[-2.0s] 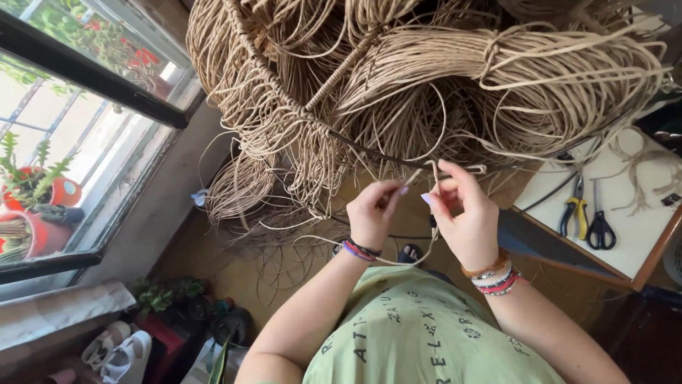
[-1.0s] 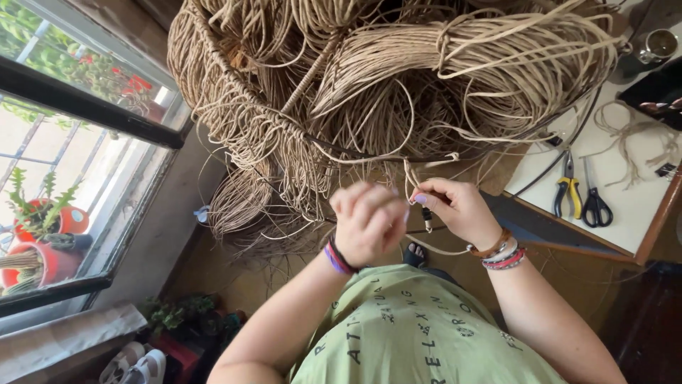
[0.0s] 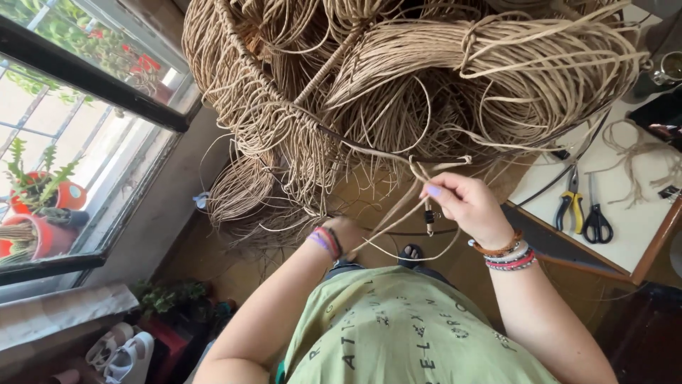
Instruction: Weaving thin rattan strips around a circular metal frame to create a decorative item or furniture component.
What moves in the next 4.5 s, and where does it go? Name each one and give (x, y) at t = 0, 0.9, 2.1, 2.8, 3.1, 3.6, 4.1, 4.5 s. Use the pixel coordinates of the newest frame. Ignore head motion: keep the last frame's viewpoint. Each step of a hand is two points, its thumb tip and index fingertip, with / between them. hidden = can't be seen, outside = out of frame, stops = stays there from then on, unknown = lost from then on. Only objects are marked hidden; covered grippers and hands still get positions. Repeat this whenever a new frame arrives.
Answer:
thin rattan strip: (416, 192) (409, 198) (395, 190) (359, 190) (354, 182) (350, 158) (354, 176) (353, 180)
left hand: (354, 244)/(356, 244) (405, 223)/(407, 191) (393, 210)/(392, 205) (347, 211)/(350, 175) (357, 184)/(371, 162) (360, 109)/(360, 112) (342, 121)/(344, 124) (318, 187)/(339, 183)
right hand: (430, 187)/(422, 198) (418, 195)/(407, 204) (401, 195)/(387, 201) (365, 188)/(353, 188) (373, 187)/(364, 178) (367, 188)/(354, 188) (364, 198)/(348, 198) (353, 195)/(345, 213)

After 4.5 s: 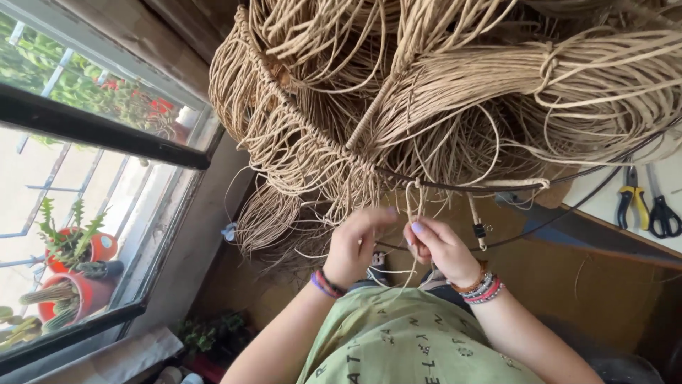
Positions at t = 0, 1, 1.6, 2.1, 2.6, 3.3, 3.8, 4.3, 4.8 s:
thin rattan strip: (413, 211) (414, 191) (364, 196) hidden hidden hidden hidden hidden hidden
thin rattan strip: hidden hidden hidden hidden hidden hidden (604, 281) (597, 270) (670, 276)
left hand: (382, 227)/(403, 219) (418, 202)/(409, 177) (350, 226)/(351, 217) (527, 249)/(534, 235) outside (678, 303)/outside (598, 273)/(603, 269) (627, 268)/(598, 261) (665, 253)/(669, 257)
right hand: (411, 224)/(404, 244) (425, 186)/(413, 177) (412, 183)/(385, 163) (521, 266)/(521, 234) outside (648, 311)/(679, 305) (578, 273)/(595, 276) (604, 268)/(611, 262) outside

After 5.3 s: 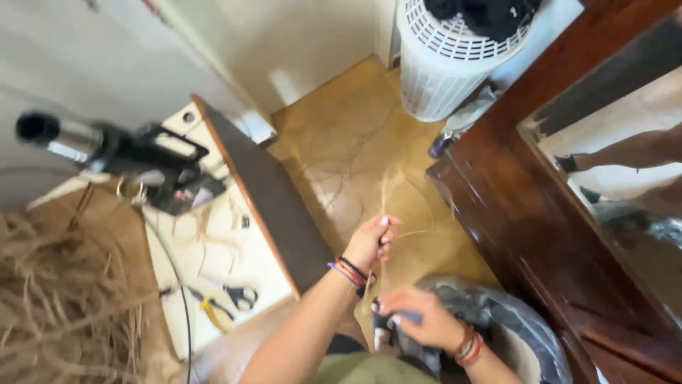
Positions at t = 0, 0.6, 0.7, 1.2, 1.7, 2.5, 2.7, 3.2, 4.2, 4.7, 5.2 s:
thin rattan strip: (384, 240) (381, 291) (377, 312) (365, 288) (380, 277) outside outside outside outside outside outside
left hand: (386, 219)/(397, 224) (371, 264)/(387, 247) (358, 263)/(378, 262) (356, 292)/(368, 266) (386, 371)/(387, 358) outside outside outside outside outside outside
right hand: (394, 314)/(381, 313) (401, 337)/(406, 344) (399, 361)/(409, 358) (388, 324)/(391, 334) (360, 274)/(342, 291) (289, 357)/(295, 369) outside outside outside outside outside

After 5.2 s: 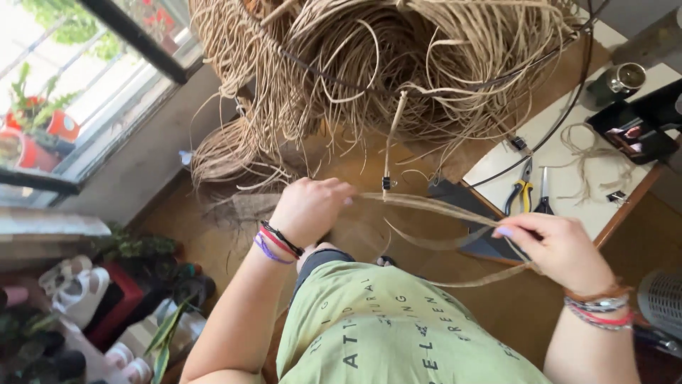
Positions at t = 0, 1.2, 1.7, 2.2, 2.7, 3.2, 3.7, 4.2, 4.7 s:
thin rattan strip: (432, 205) (337, 178) (328, 171) (324, 176) (316, 170) (315, 155) (320, 153) (310, 152) (337, 95)
left hand: (343, 200)/(354, 194) (300, 190)/(337, 128) (299, 192)/(322, 118) (304, 193)/(324, 144) (281, 185)/(306, 129) (276, 136)/(279, 134) (276, 133)/(279, 134) (278, 135)/(284, 109) (331, 129)/(327, 82)
right hand: (506, 231)/(495, 234) (350, 186)/(354, 188) (345, 179)/(351, 182) (328, 174)/(332, 176) (335, 175)/(335, 179) (354, 173)/(349, 173) (356, 179)/(361, 186) (343, 152)/(336, 145) (348, 90)/(348, 91)

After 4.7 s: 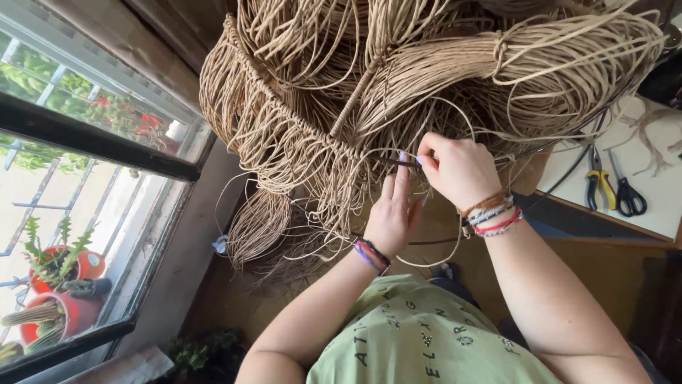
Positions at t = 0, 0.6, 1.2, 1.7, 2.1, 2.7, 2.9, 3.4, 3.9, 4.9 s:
thin rattan strip: (416, 165) (445, 178) (451, 184) (445, 188) (422, 198) (429, 204) (436, 195) stops
left hand: (419, 201)/(403, 158) (423, 206)/(417, 210) (446, 161)/(441, 158) (446, 214)/(441, 195) (412, 218)/(407, 237) (423, 254)/(406, 263) (441, 207)/(449, 196) (409, 247)/(408, 239) (441, 238)/(435, 234) (442, 222)/(443, 219)
right hand: (425, 156)/(426, 158) (455, 187)/(451, 161) (453, 182)/(465, 170) (446, 196)/(441, 202) (432, 200)/(427, 196) (444, 194)/(439, 195) (450, 196)/(441, 202) (451, 193)/(444, 190) (448, 196)/(443, 199) (438, 194)/(436, 204)

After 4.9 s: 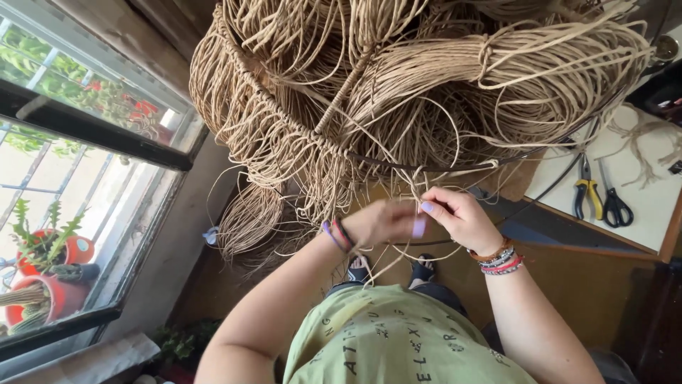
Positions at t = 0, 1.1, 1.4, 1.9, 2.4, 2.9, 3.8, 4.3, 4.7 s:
thin rattan strip: (416, 199) (415, 196) (411, 192) (398, 193) (399, 177) (411, 179) (402, 178) (412, 179) (414, 177)
left hand: (424, 226)/(426, 223) (405, 228)/(403, 243) (405, 220)/(400, 236) (395, 170)/(393, 175) (401, 132)/(410, 156) (381, 90)/(389, 127) (418, 113)/(435, 129) (388, 98)/(394, 136) (381, 101)/(393, 136)
right hand: (421, 199)/(418, 208) (425, 196)/(418, 207) (418, 196)/(413, 207) (413, 199)/(401, 197) (416, 198)/(411, 190) (417, 203)/(404, 189) (413, 192)/(399, 197) (415, 178)/(410, 211) (418, 180)/(415, 215)

